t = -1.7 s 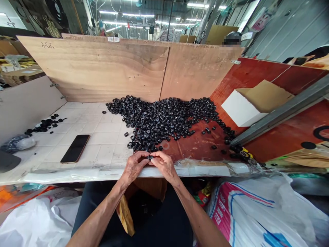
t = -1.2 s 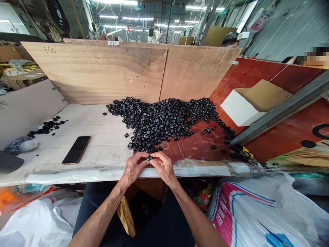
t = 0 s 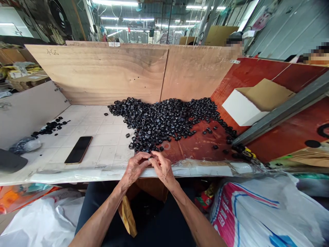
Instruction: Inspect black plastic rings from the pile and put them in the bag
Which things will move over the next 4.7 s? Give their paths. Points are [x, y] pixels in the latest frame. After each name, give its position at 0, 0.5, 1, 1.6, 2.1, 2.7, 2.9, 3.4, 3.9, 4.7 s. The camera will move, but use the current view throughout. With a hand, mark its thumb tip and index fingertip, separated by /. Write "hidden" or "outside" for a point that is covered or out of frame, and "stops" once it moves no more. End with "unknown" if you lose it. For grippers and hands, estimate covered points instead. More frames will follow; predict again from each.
black plastic ring: [151, 156] [149, 158] [148, 168] [146, 175] hidden hidden hidden hidden hidden hidden
left hand: [150, 161]/[150, 158] [149, 160]/[149, 157] [148, 170]/[148, 167] [146, 179]/[146, 176] [146, 187]/[148, 183] [145, 194]/[151, 190] [146, 197]/[151, 194] [143, 157]/[144, 157] [144, 156]/[144, 152] [145, 158]/[144, 155]
right hand: [152, 159]/[151, 152] [153, 161]/[153, 161] [152, 170]/[151, 171] [149, 176]/[147, 179] [149, 176]/[150, 188] [150, 184]/[150, 192] [150, 183]/[152, 191] [162, 153]/[158, 149] [153, 152]/[152, 151] [147, 157]/[146, 155]

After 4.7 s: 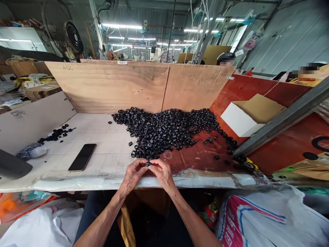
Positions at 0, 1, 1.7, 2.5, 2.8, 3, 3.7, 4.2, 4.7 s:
black plastic ring: [148, 164] [148, 166] [149, 175] [149, 188] hidden hidden hidden hidden hidden
left hand: [148, 166]/[148, 163] [148, 168]/[148, 165] [149, 178]/[150, 175] [146, 193]/[150, 188] [149, 177]/[149, 175] [150, 161]/[152, 159] [147, 169]/[148, 165] stops
right hand: [150, 166]/[149, 163] [153, 164]/[151, 171] [153, 175]/[150, 177] [150, 190]/[150, 193] [157, 173]/[156, 171] [158, 162]/[155, 157] [154, 167]/[152, 164] [152, 168]/[151, 164] [150, 168]/[148, 165]

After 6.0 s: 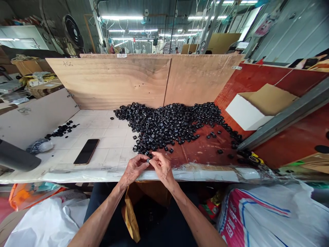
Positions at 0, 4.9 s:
yellow woven bag: [145, 208] [156, 240]
left hand: [150, 163]/[149, 160] [129, 217]/[128, 212]
right hand: [151, 160]/[151, 155] [141, 218]/[140, 217]

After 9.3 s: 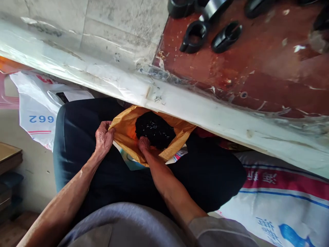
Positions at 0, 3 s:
right hand: [139, 140]/[140, 140] [153, 126]/[153, 124]

